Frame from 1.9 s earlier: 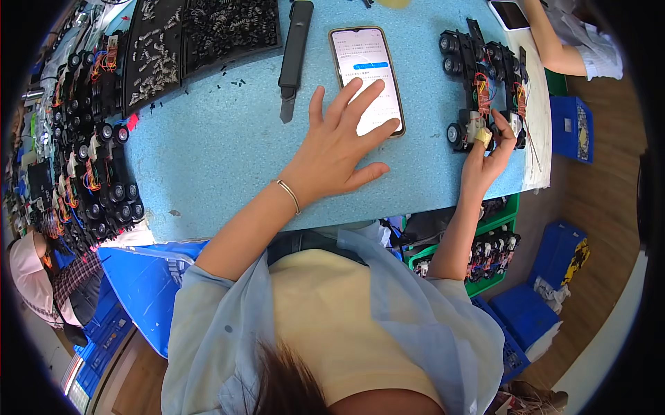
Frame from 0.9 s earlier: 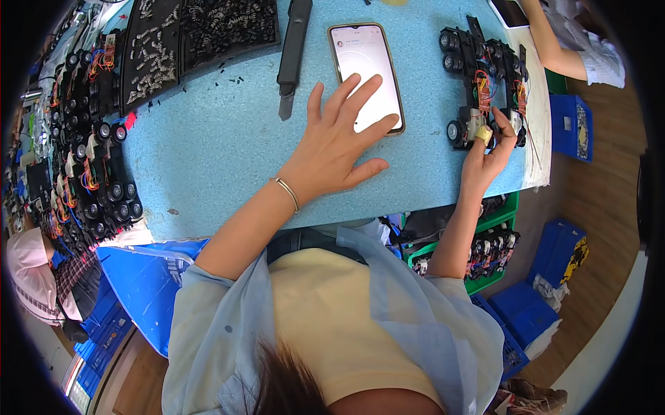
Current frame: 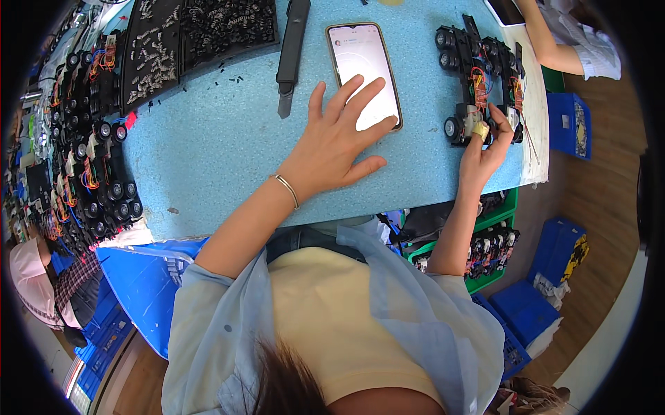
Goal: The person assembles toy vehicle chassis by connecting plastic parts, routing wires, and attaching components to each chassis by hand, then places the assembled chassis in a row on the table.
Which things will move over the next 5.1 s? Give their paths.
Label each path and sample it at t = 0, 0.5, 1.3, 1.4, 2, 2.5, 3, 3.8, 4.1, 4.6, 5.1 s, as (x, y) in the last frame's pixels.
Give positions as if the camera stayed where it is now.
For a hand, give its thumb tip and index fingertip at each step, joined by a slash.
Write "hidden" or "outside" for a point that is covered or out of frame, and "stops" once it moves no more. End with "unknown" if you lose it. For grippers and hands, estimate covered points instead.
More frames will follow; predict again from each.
smartphone in a case: (364, 77) (364, 77) (364, 77) (364, 77) (364, 77) (358, 35) (386, 94) (485, 207) (470, 219) (470, 219) hidden
black toy truck chassis with wires: (469, 84) (470, 83) (395, 133) (391, 132) (237, 120) (218, 123) (198, 99) stops
black toy truck chassis with wires: (509, 88) (509, 88) (503, 92) (497, 89) (255, 182) (234, 178) (223, 166) (216, 150) (208, 145) (204, 149) (204, 149)
black toy truck chassis with wires: hidden hidden hidden hidden hidden (488, 95) (488, 95) (488, 95) (488, 95) (319, 168) (247, 181)
left hand: (381, 163)/(388, 128) (375, 153)/(388, 111) (389, 176)/(396, 132) (381, 178)/(385, 133) (216, 165)/(211, 127) (227, 197)/(194, 138) (216, 193)/(183, 132) (204, 165)/(168, 111) (203, 159)/(171, 100) (306, 237)/(301, 196) (245, 209)/(251, 179)
right hand: (482, 124)/(493, 111) (480, 122)/(492, 111) (502, 113)/(513, 103) (499, 118)/(509, 108) (254, 248)/(242, 198) (328, 48)/(367, 4) (358, 136)/(433, 84) (484, 189)/(502, 198) (526, 133)/(542, 122) (333, 210)/(327, 197) (227, 25)/(210, 27)

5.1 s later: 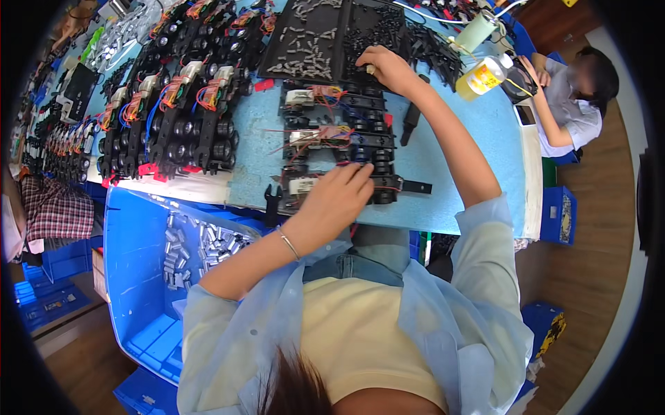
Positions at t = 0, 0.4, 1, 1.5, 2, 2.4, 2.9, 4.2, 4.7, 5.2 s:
left hand: (352, 201)/(372, 177) (325, 217)/(354, 183) (312, 201)/(326, 162) (304, 199)/(317, 161) (303, 194)/(315, 160) (305, 194)/(317, 160) (305, 192)/(318, 158) (321, 196)/(334, 161) (325, 204)/(346, 172) (317, 210)/(334, 179)
right hand: (371, 67)/(360, 61) (369, 77)/(362, 71) (366, 100)/(358, 97) (377, 77)/(373, 70) (379, 68)/(368, 62) (382, 69)/(373, 64) (380, 68)/(373, 65) (374, 127)/(362, 123) (381, 69)/(376, 64) (388, 171)/(387, 162)

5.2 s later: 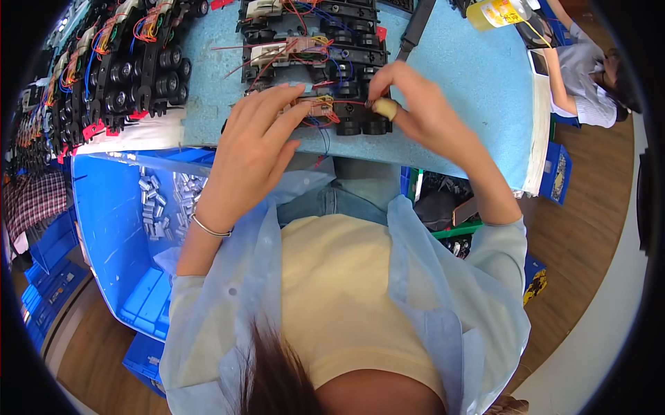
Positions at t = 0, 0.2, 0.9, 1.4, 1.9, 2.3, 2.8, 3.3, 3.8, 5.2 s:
black toy truck chassis with wires: (321, 110) (320, 115) (321, 112) (323, 113) (336, 110) (356, 110) (340, 106) (344, 116) (341, 109) (363, 118)
left hand: (287, 145)/(307, 105) (299, 156)/(318, 125) (311, 152)/(321, 129) (311, 152)/(320, 131) (325, 141)/(338, 111) (348, 120)/(361, 89) (323, 44)/(323, 37) (365, 65)/(365, 62) (305, 47)/(302, 57) (406, 67)/(391, 72)
right hand: (381, 97)/(380, 85) (374, 120)/(372, 108) (369, 112)/(363, 107) (373, 109)/(370, 98) (430, 128)/(425, 110) (438, 121)/(427, 108) (370, 54)/(367, 42) (373, 53)/(373, 53) (354, 70)/(350, 66) (420, 64)/(407, 42)

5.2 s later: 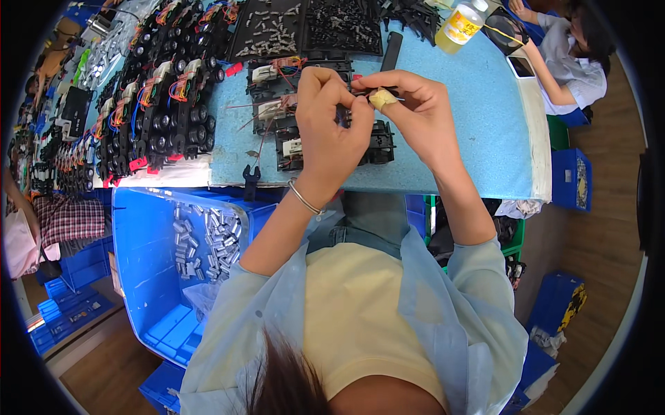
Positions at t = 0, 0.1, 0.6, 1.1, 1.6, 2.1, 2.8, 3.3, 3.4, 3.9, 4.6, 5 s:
left hand: (360, 99)/(347, 106) (360, 100)/(347, 108) (364, 104)/(354, 109) (374, 109)/(365, 111) (374, 110)/(366, 112) (337, 120)/(330, 129) (357, 130)/(351, 117) (356, 137)/(358, 129) (353, 150)/(357, 141) (343, 176)/(348, 166) (335, 180)/(339, 172) (341, 178)/(341, 172)
right hand: (371, 94)/(356, 80) (371, 96)/(357, 82) (386, 103)/(371, 83) (387, 111)/(375, 86) (390, 109)/(379, 88) (399, 122)/(384, 102) (387, 140)/(390, 126) (431, 35)/(428, 31) (426, 31)/(425, 31) (415, 46)/(412, 43) (368, 142)/(385, 142) (370, 147)/(378, 145)

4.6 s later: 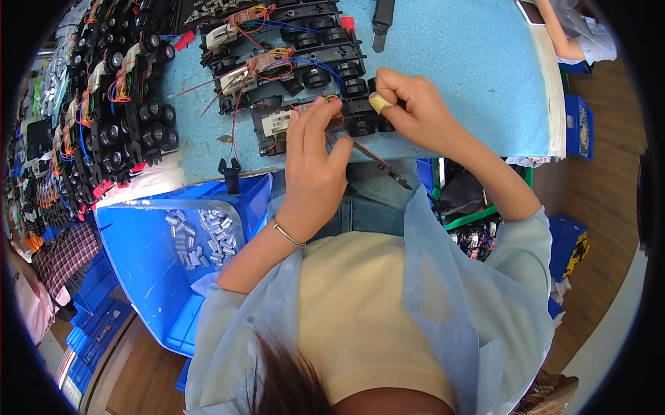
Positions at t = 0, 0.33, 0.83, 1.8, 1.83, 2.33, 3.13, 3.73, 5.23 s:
right hand: (372, 101)/(395, 101) (375, 107)/(385, 104) (387, 47)/(391, 39) outside outside outside (386, 108)/(379, 97) (380, 109)/(374, 98) (394, 115)/(372, 96)

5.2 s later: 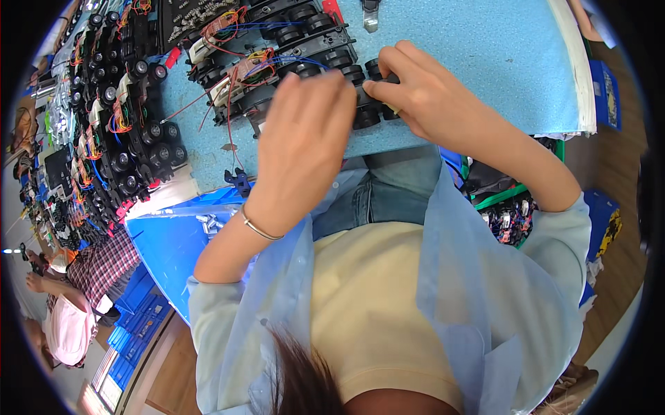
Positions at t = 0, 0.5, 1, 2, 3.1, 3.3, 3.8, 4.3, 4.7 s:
black toy truck chassis with wires: (281, 71) (281, 71) (281, 71) (281, 71) (281, 71) (281, 71) (281, 71) (285, 66) (305, 84)
black toy truck chassis with wires: (324, 107) (329, 108) (333, 108) (166, 126) (142, 125) (139, 123) (117, 147) stops
left hand: (334, 119)/(333, 97) (334, 136)/(340, 109) (329, 130)/(344, 99) (150, 195)/(94, 179) (113, 130)/(92, 126) (108, 131)/(86, 128) (122, 151)/(89, 142) (259, 149)/(245, 132) (253, 169)/(248, 156)
right hand: (399, 100)/(370, 84) (393, 88)/(385, 61) (426, 89)/(408, 59) (185, 127)/(166, 65) (140, 119)/(140, 98) (144, 123)/(150, 106) (153, 126)/(131, 105) (359, 89)/(333, 57) (375, 119)/(361, 100)

